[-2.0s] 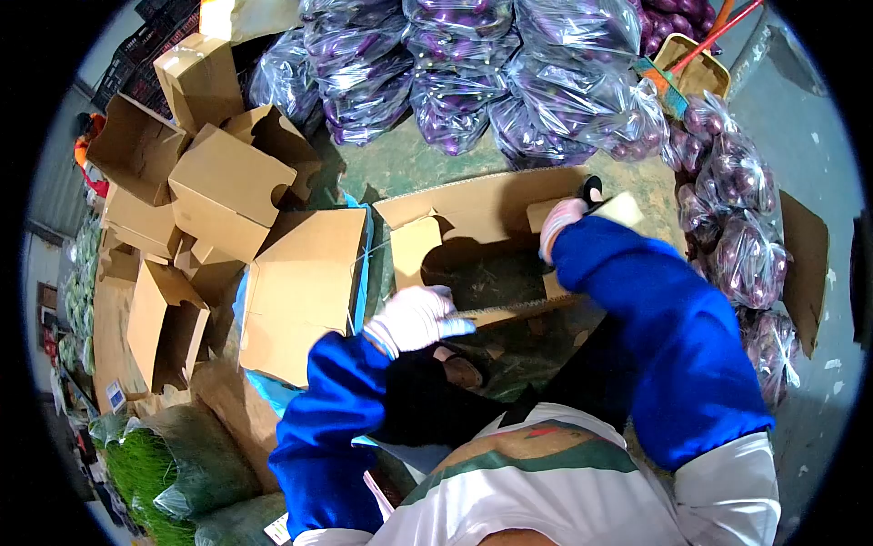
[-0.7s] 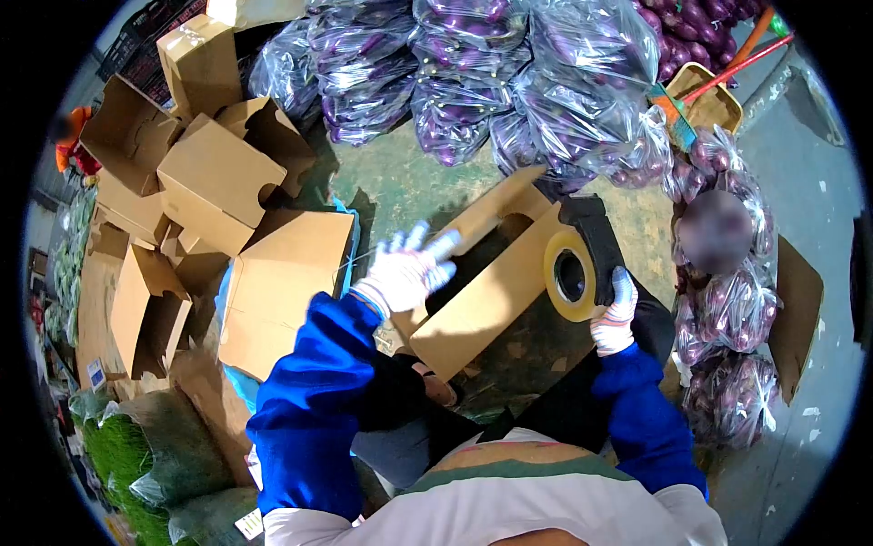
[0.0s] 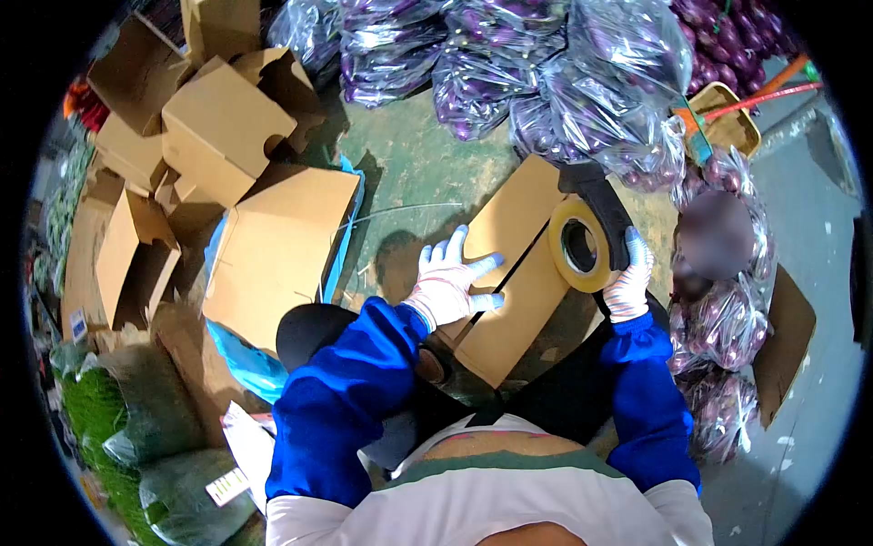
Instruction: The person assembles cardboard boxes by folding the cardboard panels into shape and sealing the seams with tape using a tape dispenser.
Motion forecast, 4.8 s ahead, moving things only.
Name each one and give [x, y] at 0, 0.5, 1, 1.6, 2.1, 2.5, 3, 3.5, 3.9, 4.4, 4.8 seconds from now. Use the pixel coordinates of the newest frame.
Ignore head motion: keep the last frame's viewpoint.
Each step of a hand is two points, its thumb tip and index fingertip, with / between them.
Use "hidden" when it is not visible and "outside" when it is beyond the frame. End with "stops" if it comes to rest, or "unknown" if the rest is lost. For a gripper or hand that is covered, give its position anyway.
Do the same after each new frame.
brown cardboard box: [511, 270] [507, 269] [493, 288] [497, 275] [498, 272] [501, 271] [505, 267] [500, 270] stops
black tape dispenser with tape roll: [589, 229] [558, 215] [546, 224] [555, 222] [550, 222] [549, 220] [534, 231] [507, 242] stops
left hand: [497, 302]/[495, 257] [492, 309]/[497, 266] [454, 374]/[486, 316] [476, 364]/[494, 307] [470, 321]/[473, 269] [484, 328]/[478, 277] [482, 332]/[478, 282] [473, 297]/[463, 274] [446, 186]/[460, 211] [467, 204]/[469, 217] [466, 206]/[467, 209]
right hand: [630, 228]/[618, 235] [596, 212]/[579, 190] [588, 216]/[574, 207] [596, 221]/[579, 211] [590, 217]/[578, 202] [593, 212]/[575, 203] [580, 218]/[562, 206] [548, 224]/[539, 231] [549, 231]/[546, 240] [549, 231]/[542, 239] [551, 237]/[529, 234]

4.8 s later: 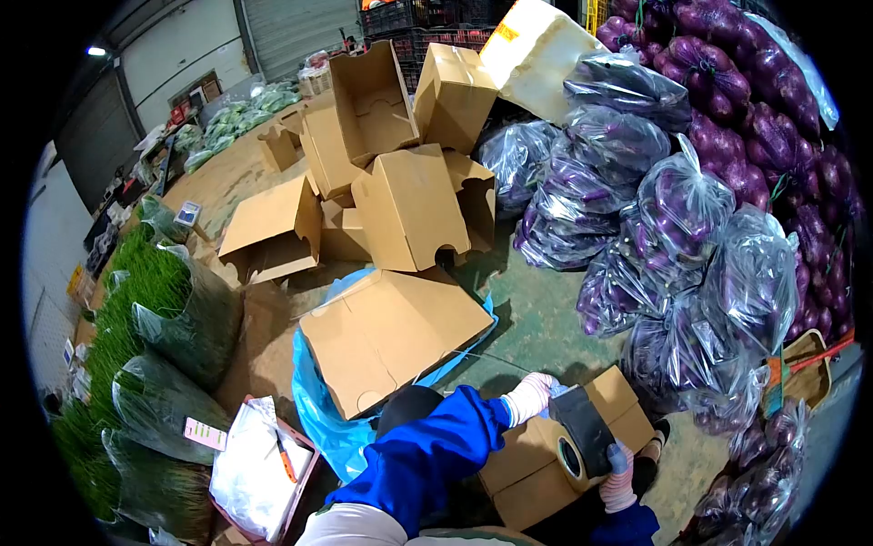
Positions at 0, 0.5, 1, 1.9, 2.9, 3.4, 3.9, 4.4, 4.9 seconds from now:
black tape dispenser with tape roll: [580, 437] [585, 438] [588, 442] [588, 444] [629, 535] [605, 509] [673, 458] [654, 475] [628, 484]
left hand: [565, 394]/[564, 397] [554, 370]/[548, 379] [548, 394]/[541, 399] [559, 519]/[568, 482] [558, 505]/[556, 464] [556, 505]/[559, 463] [490, 514]/[527, 496] [533, 421]/[517, 390] [594, 441]/[599, 462]
right hand: [611, 448]/[597, 438] [607, 449]/[600, 441] [610, 451]/[602, 443] [613, 447]/[602, 437] [647, 535]/[649, 537] [612, 483]/[612, 495] [696, 462]/[694, 450] [705, 474]/[680, 455] [669, 489]/[650, 477]

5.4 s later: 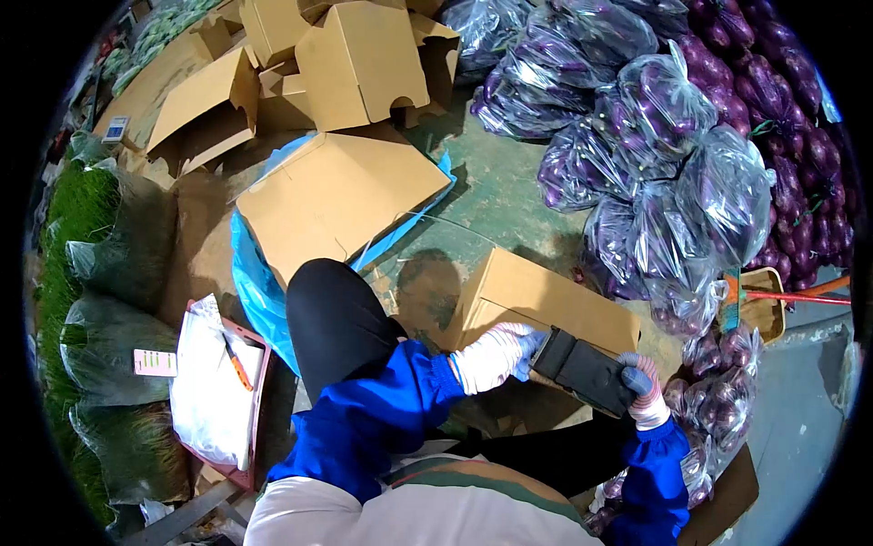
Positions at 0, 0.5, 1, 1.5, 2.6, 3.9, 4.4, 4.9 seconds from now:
brown cardboard box: [543, 317] [543, 317] [545, 326] [547, 319] [563, 331] [541, 334] outside [139, 113]
black tape dispenser with tape roll: [584, 373] [621, 345] [610, 340] [608, 337] [644, 351] [635, 364] [483, 28] [482, 297]
left hand: [540, 342]/[542, 348] [437, 269]/[435, 273] [457, 299]/[460, 300] [470, 277]/[459, 264] [560, 374]/[577, 342] [487, 331]/[480, 307] [76, 164]/[71, 160] [292, 286]/[292, 283]
right hand: [625, 372]/[611, 370] [650, 353]/[651, 353] [628, 338]/[631, 335] [628, 336]/[631, 334] [643, 353]/[653, 352] [635, 361]/[628, 349] [518, 91]/[554, 45] [518, 271]/[494, 268]

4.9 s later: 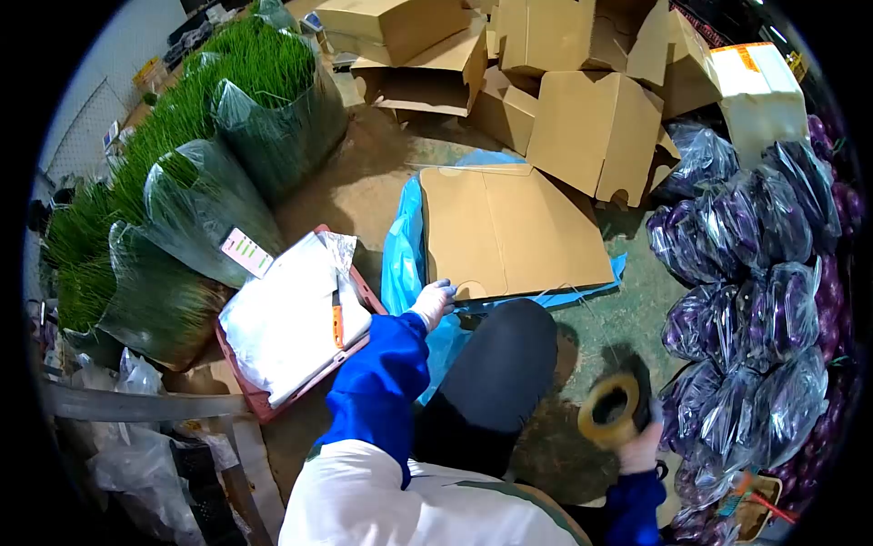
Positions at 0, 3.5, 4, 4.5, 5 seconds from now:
black tape dispenser with tape roll: [617, 403] [601, 472] [607, 464] [617, 486] [614, 518]
brown cardboard box, folding flat: [507, 232] [512, 242] [486, 230] [654, 317] [633, 467]
left hand: [450, 289]/[449, 285] [454, 265]/[430, 265] [444, 210]/[454, 212] [562, 390]/[574, 382] [549, 494]/[533, 497]
right hand: [655, 399]/[638, 386] [631, 467]/[619, 462] [638, 464]/[629, 451] [664, 482]/[660, 463] [667, 498]/[662, 487]

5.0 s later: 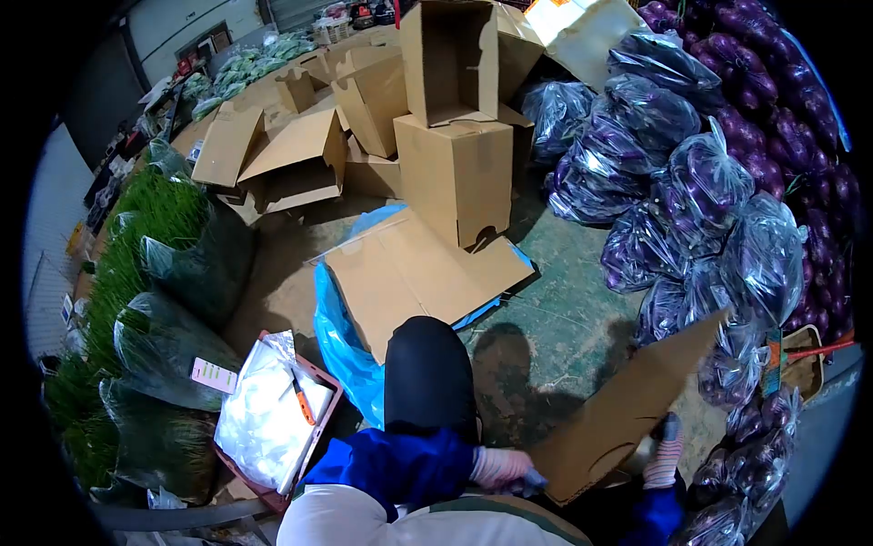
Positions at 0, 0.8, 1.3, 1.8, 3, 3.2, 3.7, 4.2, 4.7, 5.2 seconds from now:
black tape dispenser with tape roll: [630, 464] [663, 411] [656, 420] [677, 423] [690, 468] [679, 462] [680, 448] [684, 459] [677, 409] [667, 398]
brown cardboard box, folding flat: [628, 409] [633, 393] [636, 397] [648, 398] [625, 409] [612, 411] [617, 422] [619, 379] [598, 355] [596, 347]
left hand: [540, 473]/[528, 482] [645, 397]/[636, 374] [654, 383]/[650, 378] [689, 355]/[682, 357] [619, 308]/[654, 325] [610, 325]/[641, 335] [545, 406]/[539, 354] [534, 326]/[525, 320] [537, 344]/[538, 325] [576, 412]/[557, 374]
right hand: [673, 418]/[664, 412] [658, 371]/[661, 379] [667, 376]/[660, 388] [671, 378]/[671, 388] [692, 434]/[690, 439] [668, 437]/[675, 443] [672, 428]/[678, 431] [674, 439]/[683, 439] [647, 406]/[650, 404] [627, 392]/[632, 392]

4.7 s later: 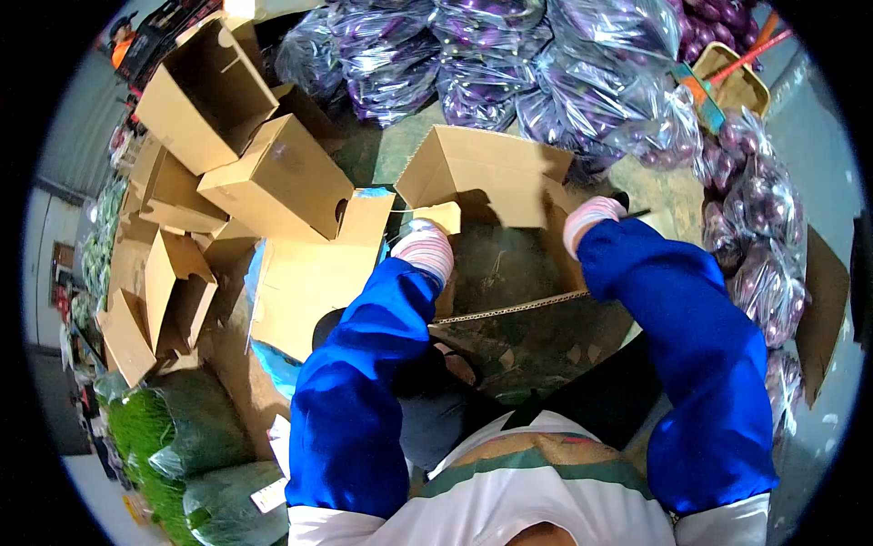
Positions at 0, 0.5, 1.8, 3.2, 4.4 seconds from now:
black tape dispenser with tape roll: [621, 218] [607, 208] [611, 262] [634, 257] [542, 235]
brown cardboard box, folding flat: [491, 229] [481, 225] [506, 243] [551, 260] [523, 270]
left hand: [430, 265]/[418, 249] [490, 319]/[449, 293] [493, 191]/[479, 166] [539, 271]/[527, 232] [496, 256]/[477, 238]
right hand: [584, 239]/[588, 232] [561, 230]/[567, 226] [635, 281]/[638, 268] [662, 255]/[660, 252] [577, 220]/[568, 229]

